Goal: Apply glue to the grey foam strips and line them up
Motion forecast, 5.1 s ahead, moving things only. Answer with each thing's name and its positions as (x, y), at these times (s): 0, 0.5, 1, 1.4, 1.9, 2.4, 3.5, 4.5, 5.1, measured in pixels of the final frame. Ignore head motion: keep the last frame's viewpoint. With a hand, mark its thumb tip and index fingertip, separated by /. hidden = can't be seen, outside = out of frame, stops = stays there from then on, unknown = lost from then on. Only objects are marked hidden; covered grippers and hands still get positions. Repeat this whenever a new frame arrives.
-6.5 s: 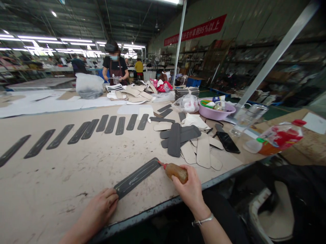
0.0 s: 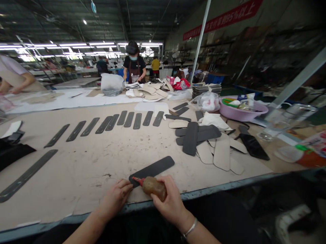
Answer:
glue bottle with red nozzle: (153, 187) (179, 174) (183, 175) (154, 189) (165, 190) (185, 178) (188, 171) hidden (185, 179)
grey foam strip: (152, 171) (157, 171) (153, 173) (150, 173) (154, 172) (156, 171) (156, 170) (55, 175) (73, 161)
left hand: (130, 188)/(136, 188) (131, 187)/(134, 188) (131, 188)/(133, 189) (131, 188)/(134, 191) (131, 187)/(134, 189) (132, 187)/(134, 188) (131, 185)/(133, 189) (39, 197)/(45, 197) unknown
right hand: (158, 195)/(157, 184) (181, 179)/(183, 171) (183, 179)/(188, 171) (158, 196)/(158, 184) (169, 197)/(169, 186) (187, 185)/(189, 176) (189, 174)/(193, 168) unknown

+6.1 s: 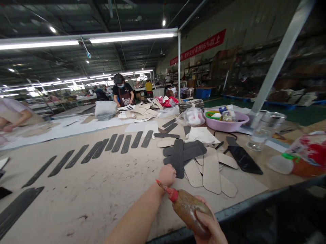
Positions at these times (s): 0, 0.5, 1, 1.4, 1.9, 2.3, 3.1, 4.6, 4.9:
glue bottle with red nozzle: (191, 210) (190, 208) (194, 206) (177, 213) (140, 222) (145, 215) (176, 200) (148, 223) (155, 223)
grey foam strip: (178, 158) (176, 157) (175, 156) (141, 201) (141, 200) (141, 200) (148, 195) stops
left hand: (176, 175)/(175, 175) (176, 173)/(174, 171) (163, 165)/(164, 168) (114, 221)/(120, 221) (114, 230)/(123, 224) (115, 228)/(122, 224) (121, 222)/(128, 214) (122, 227)/(131, 218) (123, 227)/(130, 218)
right hand: (197, 211)/(195, 200) (199, 210)/(197, 200) (204, 209)/(201, 198) (180, 216)/(184, 203) (143, 232)/(144, 216) (148, 225)/(148, 211) (177, 205)/(181, 196) (152, 232)/(152, 216) (159, 232)/(159, 216)

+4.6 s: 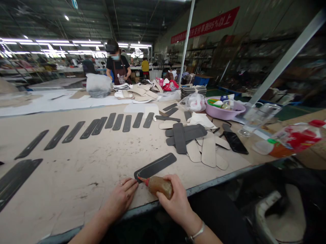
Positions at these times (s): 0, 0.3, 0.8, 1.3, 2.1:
glue bottle with red nozzle: (159, 186) (165, 187) (189, 173) (177, 175) (190, 172)
left hand: (133, 191)/(140, 184) (134, 190)/(139, 184) (133, 190)/(139, 185) (133, 189)/(139, 184) (134, 183)/(138, 186)
right hand: (163, 193)/(163, 181) (169, 192)/(170, 182) (189, 177)/(194, 170) (180, 180)/(181, 172) (191, 174)/(196, 169)

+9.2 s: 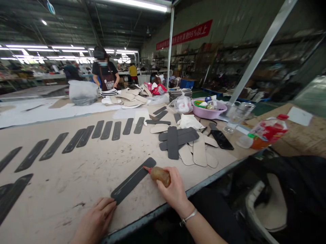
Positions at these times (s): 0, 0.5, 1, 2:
glue bottle with red nozzle: (159, 176) (157, 182) (141, 206) (152, 186)
right hand: (162, 180)/(163, 172) (158, 188)/(161, 177) (147, 213)/(144, 199) (156, 193)/(155, 182)

